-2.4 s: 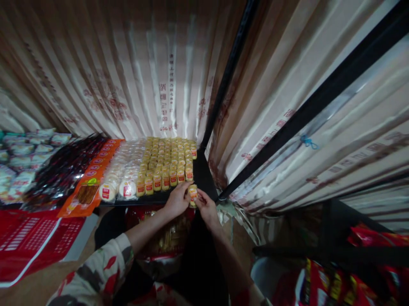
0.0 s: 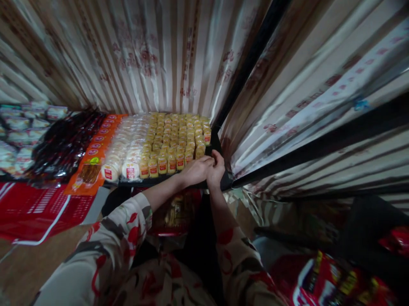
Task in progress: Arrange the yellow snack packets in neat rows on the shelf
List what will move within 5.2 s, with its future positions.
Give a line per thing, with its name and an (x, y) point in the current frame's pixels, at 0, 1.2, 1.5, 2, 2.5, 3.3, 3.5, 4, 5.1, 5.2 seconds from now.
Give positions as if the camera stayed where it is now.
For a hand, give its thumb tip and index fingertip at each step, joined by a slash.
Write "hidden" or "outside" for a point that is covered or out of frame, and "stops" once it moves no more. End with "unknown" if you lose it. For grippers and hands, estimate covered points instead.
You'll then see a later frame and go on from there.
yellow snack packet with red label: hidden hidden hidden hidden (186, 198) (219, 152) (218, 147) (210, 139) stops
right hand: (211, 160)/(213, 151) (175, 199)/(171, 198) unknown

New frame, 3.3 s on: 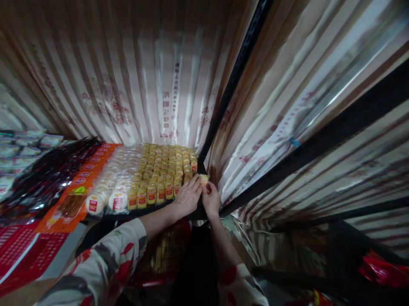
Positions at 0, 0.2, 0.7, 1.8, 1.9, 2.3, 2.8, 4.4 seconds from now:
yellow snack packet with red label: (203, 181) (203, 176) (195, 168) stops
left hand: (196, 197)/(203, 184) (198, 190)/(203, 179) (196, 184)/(197, 174) (201, 199)/(206, 189) (199, 211)/(206, 199) (167, 269)/(174, 249) (156, 263)/(159, 253) (156, 253)/(155, 252)
right hand: (204, 185)/(204, 181) (204, 178)/(205, 176) (198, 172)/(198, 169) (204, 186)/(203, 177) (203, 196)/(201, 185) (171, 243)/(165, 236) (168, 254)/(167, 255) (162, 257)/(155, 252)

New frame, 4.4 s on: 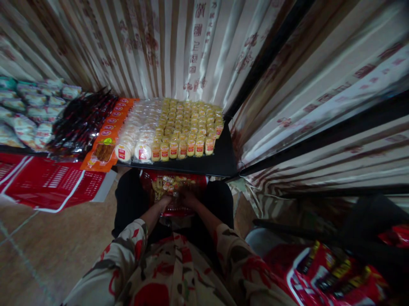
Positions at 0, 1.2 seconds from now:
left hand: (177, 197)/(176, 197) (185, 193)/(184, 181)
right hand: (182, 200)/(176, 196) (195, 187)/(195, 184)

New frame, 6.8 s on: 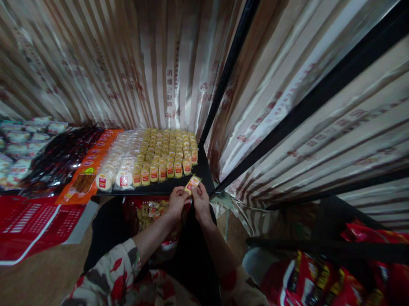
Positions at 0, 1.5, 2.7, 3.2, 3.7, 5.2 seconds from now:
yellow snack packet with red label: (192, 184) (196, 163) stops
left hand: (188, 192)/(186, 190) (196, 171)/(198, 167) unknown
right hand: (193, 187)/(195, 181) (197, 163)/(196, 161) (171, 219)/(169, 220) (172, 226)/(169, 226) (176, 207)/(171, 203) (201, 168)/(202, 163)

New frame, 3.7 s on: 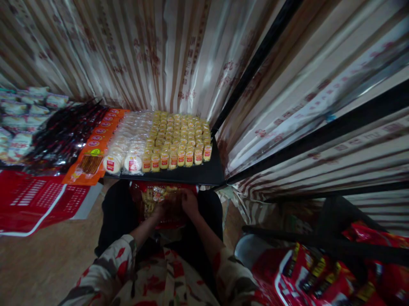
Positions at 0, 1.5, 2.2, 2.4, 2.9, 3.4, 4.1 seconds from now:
right hand: (184, 195)/(179, 191) (214, 159)/(215, 154) (211, 158)/(210, 154) (211, 157)/(213, 153) (213, 157)/(214, 152) (210, 161)/(209, 156) (211, 161)/(210, 155)

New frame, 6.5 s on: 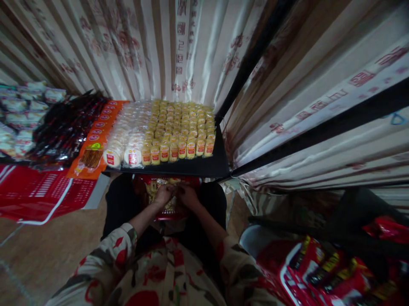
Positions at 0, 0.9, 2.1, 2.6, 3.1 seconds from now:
yellow snack packet with red label: hidden (194, 169) (220, 110) hidden hidden
left hand: (175, 190)/(175, 191) (196, 166)/(192, 164) (221, 109)/(223, 107) (219, 111)/(219, 110) (222, 112)/(225, 109)
right hand: (179, 193)/(175, 187) (196, 170)/(196, 163) (220, 119)/(214, 121) (221, 121)/(216, 121) (229, 129)/(227, 124)

